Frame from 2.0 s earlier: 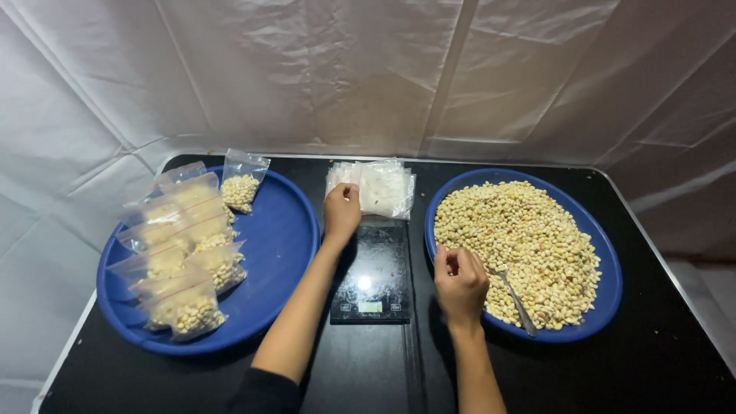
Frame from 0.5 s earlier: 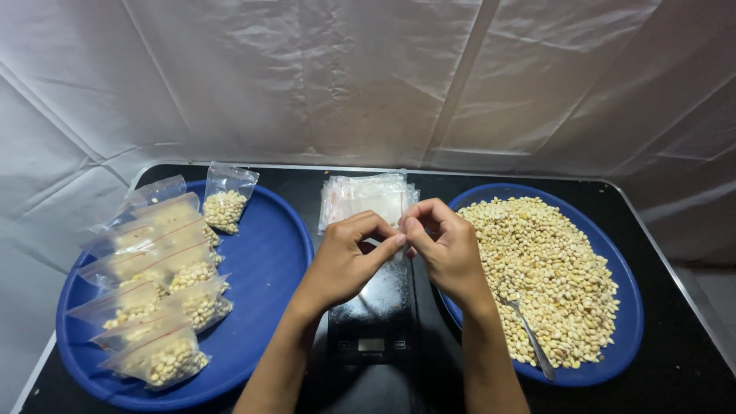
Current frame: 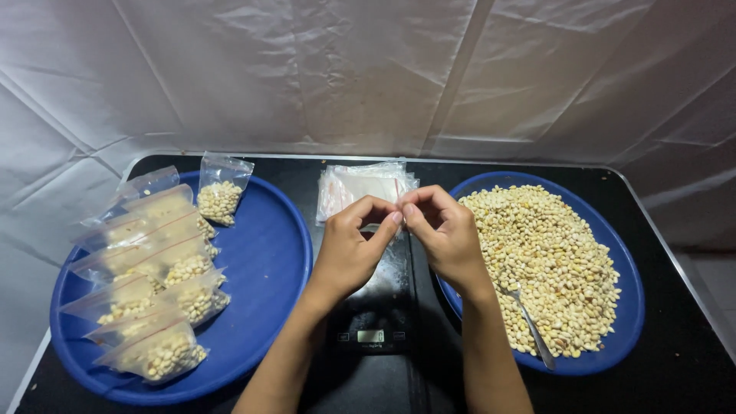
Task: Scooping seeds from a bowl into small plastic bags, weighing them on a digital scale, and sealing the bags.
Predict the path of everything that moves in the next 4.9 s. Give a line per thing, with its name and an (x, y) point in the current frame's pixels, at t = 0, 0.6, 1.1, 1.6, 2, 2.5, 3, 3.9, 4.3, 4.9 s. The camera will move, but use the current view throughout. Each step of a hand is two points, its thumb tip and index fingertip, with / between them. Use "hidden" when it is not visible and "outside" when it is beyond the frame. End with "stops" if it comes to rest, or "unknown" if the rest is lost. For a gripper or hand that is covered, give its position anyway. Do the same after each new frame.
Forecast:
small clear zip bag: (382, 207) (368, 194) (361, 188) (381, 200) (381, 202) (385, 212) (374, 206) (382, 201) (377, 206) (367, 208)
left hand: (399, 213)/(397, 216) (392, 210)/(386, 217) (396, 218)/(386, 223) (373, 213)/(367, 220) (366, 194)/(354, 190) (361, 199)/(359, 192) (351, 188)/(349, 178) (361, 190)/(358, 188) (359, 190)/(357, 190) (342, 181)/(340, 191)
right hand: (406, 205)/(401, 205) (394, 207)/(393, 205) (398, 209)/(388, 206) (414, 194)/(413, 200) (414, 203)/(405, 208) (434, 207)/(439, 203) (400, 213)/(399, 201) (411, 204)/(413, 198) (412, 209)/(430, 215) (406, 216)/(419, 220)

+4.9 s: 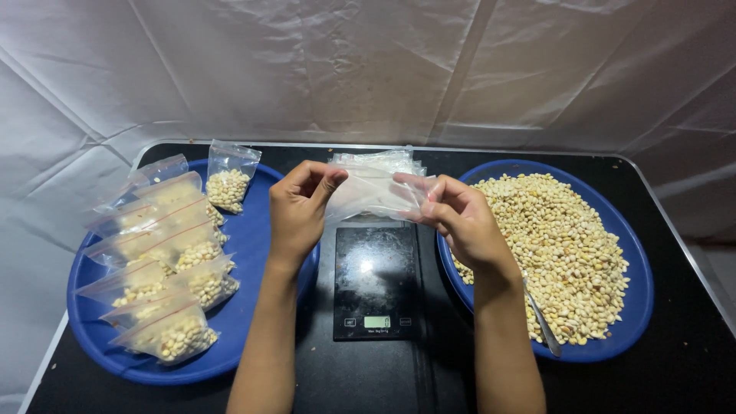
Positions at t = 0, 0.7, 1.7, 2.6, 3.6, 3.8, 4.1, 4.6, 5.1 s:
small clear zip bag: (374, 193) (375, 188) (396, 187) (367, 215) (375, 256) (377, 257) (380, 256) (392, 249) (429, 253)
metal spoon: (537, 312) (537, 312) (537, 312) (537, 312) (557, 279) (576, 304) (535, 301) (535, 277) (550, 273)
left hand: (349, 167)/(347, 177) (325, 158)/(328, 164) (421, 242)/(397, 161) (401, 222)/(373, 177) (407, 265)/(377, 223) (409, 269)/(379, 224) (415, 269)/(385, 223) (422, 264)/(397, 217) (438, 279)/(432, 231)
right hand: (413, 201)/(426, 205) (411, 210)/(420, 213) (419, 196)/(413, 202) (607, 218)/(570, 218) (577, 294)/(580, 288) (596, 312)/(597, 312) (557, 304)/(546, 304) (538, 273)/(541, 278) (557, 269)/(559, 272)

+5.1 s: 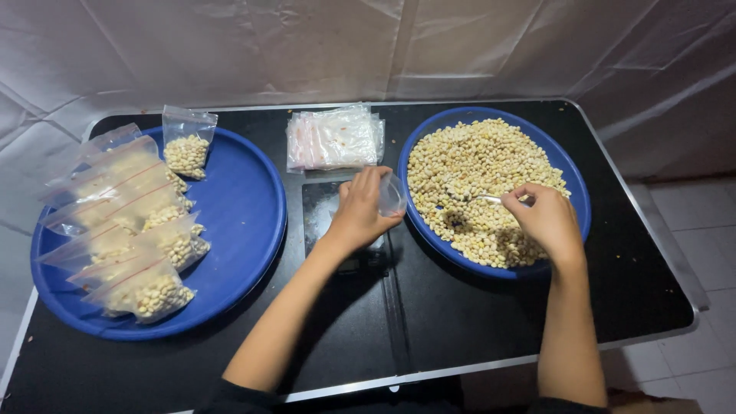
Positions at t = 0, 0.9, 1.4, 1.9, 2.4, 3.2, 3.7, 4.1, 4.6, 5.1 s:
small clear zip bag: (389, 197) (352, 193) (328, 200) (321, 199) (348, 201) (335, 200) (316, 197) (311, 200) (310, 203) (336, 192)
metal spoon: (495, 199) (367, 191) (501, 208) (471, 210) (471, 190) (399, 174) (384, 204) (364, 218) (370, 215) (405, 166)
left hand: (400, 220)/(390, 176) (375, 204)/(346, 167) (349, 201)/(328, 174) (344, 203)/(322, 173) (371, 213)/(349, 176) (358, 208)/(334, 178) (340, 191)/(309, 168) (335, 191)/(302, 170) (300, 177)/(282, 160) (367, 194)/(333, 164)
right hand: (502, 197)/(506, 202) (383, 193)/(380, 190) (524, 204)/(531, 213) (483, 210)/(487, 216) (485, 192)/(492, 195) (418, 180)/(424, 174) (396, 207)/(400, 202) (378, 218)/(378, 212) (384, 214)/(385, 208) (423, 170)/(432, 165)

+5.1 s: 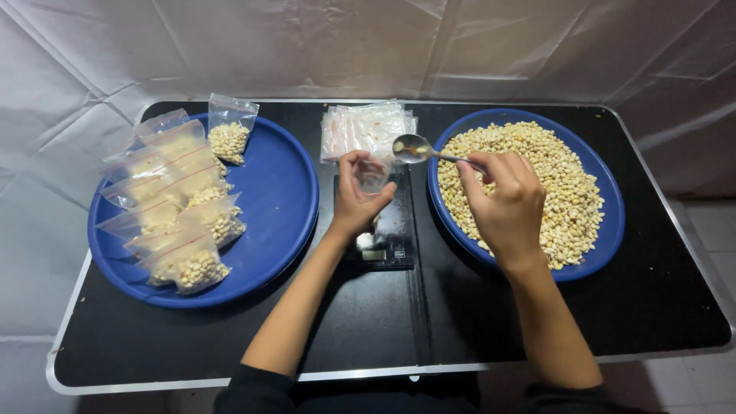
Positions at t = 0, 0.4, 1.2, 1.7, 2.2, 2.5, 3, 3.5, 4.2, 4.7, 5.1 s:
small clear zip bag: (369, 183) (385, 182) (370, 188) (385, 190) (392, 188) (395, 187) (399, 185) (400, 185) (401, 185) (375, 186) (382, 187)
metal spoon: (443, 158) (434, 166) (501, 207) (507, 199) (518, 190) (519, 186) (510, 177) (500, 177) (411, 175) (506, 214) (505, 241)
left hand: (399, 187)/(368, 156) (412, 190)/(385, 157) (397, 212)/(368, 156) (415, 212)/(386, 155) (418, 209)/(389, 156) (420, 208)/(393, 155) (421, 198)/(402, 160) (421, 198)/(404, 161) (422, 202)/(404, 161) (397, 202)/(371, 156) (407, 207)/(378, 158)
right hand: (458, 164)/(468, 160) (451, 173)/(452, 171) (504, 209)/(510, 207) (521, 206)/(531, 206) (525, 194)/(535, 195) (528, 189)/(537, 190) (530, 177)/(536, 186) (519, 175)/(526, 184) (431, 174)/(438, 177) (525, 215)/(533, 220) (447, 231)/(442, 222)

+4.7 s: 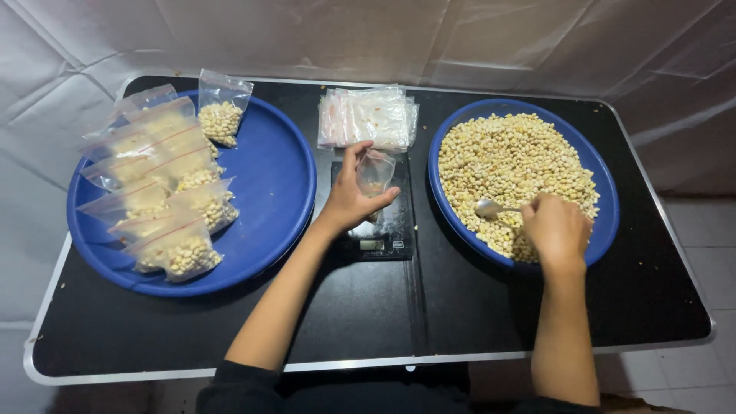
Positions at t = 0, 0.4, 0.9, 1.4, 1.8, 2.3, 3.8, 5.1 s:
small clear zip bag: (375, 176) (381, 177) (379, 179) (378, 182) (377, 183) (373, 179) (494, 145) (395, 164)
metal spoon: (509, 209) (512, 238) (512, 238) (512, 238) (512, 238) (500, 226) (564, 143) (570, 175)
left hand: (397, 193)/(371, 144) (407, 199)/(378, 146) (407, 200)/(379, 147) (404, 203)/(377, 149) (400, 204)/(375, 148) (397, 187)/(370, 157) (511, 163)/(493, 124) (407, 169)/(396, 133)
right hand: (522, 209)/(530, 214) (445, 224)/(440, 214) (420, 233)/(422, 227) (426, 189)/(427, 181) (395, 176)/(391, 166) (510, 234)/(518, 238) (594, 130)/(558, 142) (616, 171)/(585, 178)

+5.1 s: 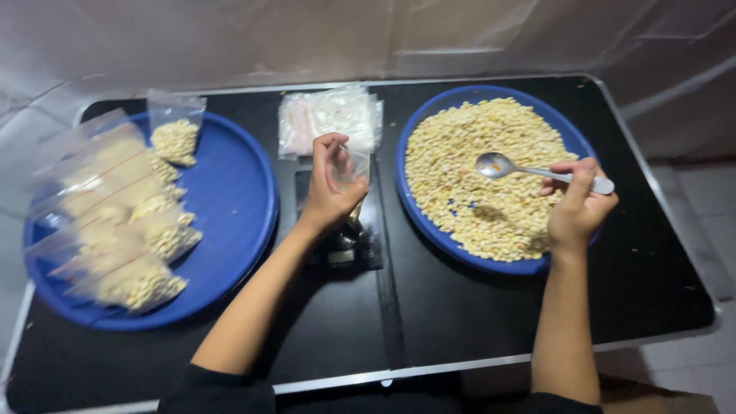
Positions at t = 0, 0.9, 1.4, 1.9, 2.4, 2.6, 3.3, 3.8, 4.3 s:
small clear zip bag: (348, 175) (324, 190) stops
metal spoon: (536, 171) (497, 191) (496, 189) (478, 193) (500, 189) (503, 184) (324, 215) (491, 184) (482, 183)
left hand: (362, 179)/(346, 142) (346, 208)/(314, 156) (349, 206)/(319, 157) (355, 200)/(326, 161) (356, 203)/(325, 163) (356, 204)/(325, 162) (356, 209)/(325, 163) stops
right hand: (588, 162)/(558, 171) (538, 180)/(516, 188) (532, 181)/(513, 186) (503, 182)/(485, 186) (544, 177)/(514, 182) (550, 170)/(518, 175) (344, 212)/(342, 210) (535, 171)/(513, 174) (503, 181)/(491, 178)

